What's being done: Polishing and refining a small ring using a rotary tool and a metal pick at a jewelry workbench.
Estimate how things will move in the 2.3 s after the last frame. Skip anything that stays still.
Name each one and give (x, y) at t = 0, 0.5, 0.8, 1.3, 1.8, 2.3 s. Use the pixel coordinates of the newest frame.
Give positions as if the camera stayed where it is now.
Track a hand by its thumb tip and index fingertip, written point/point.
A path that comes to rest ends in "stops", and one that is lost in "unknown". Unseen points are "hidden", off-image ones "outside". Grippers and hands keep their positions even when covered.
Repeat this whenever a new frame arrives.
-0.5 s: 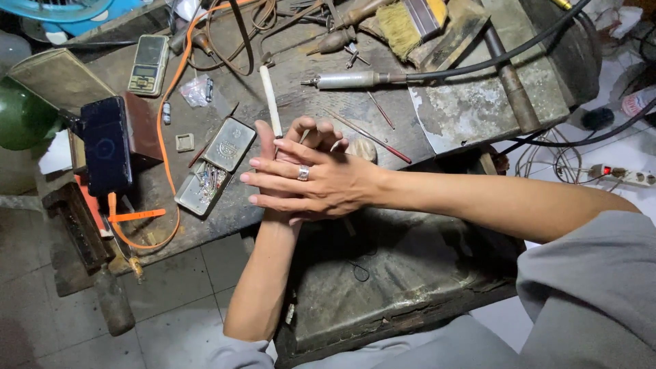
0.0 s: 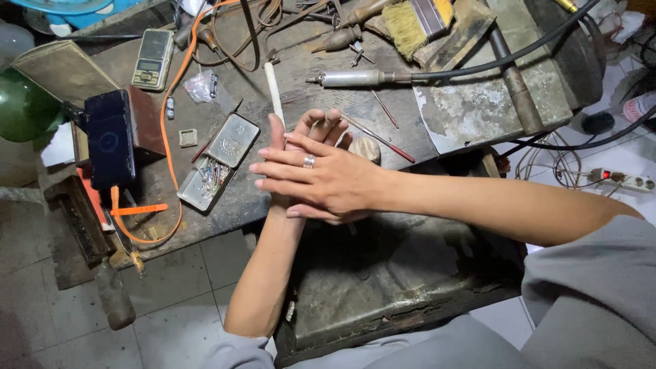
small silver ring: (309, 161) (313, 169) (334, 177) (332, 166) (329, 157) (328, 148)
left hand: (274, 135)/(320, 132) (271, 129)/(320, 117) (250, 144)/(301, 121) (345, 188)/(337, 176) (326, 174)/(322, 169) (335, 154)/(334, 139)
right hand: (283, 218)/(254, 181) (294, 218)/(263, 192) (329, 255)/(286, 245) (371, 170)/(299, 134) (391, 180)/(303, 148) (362, 178)/(370, 182)

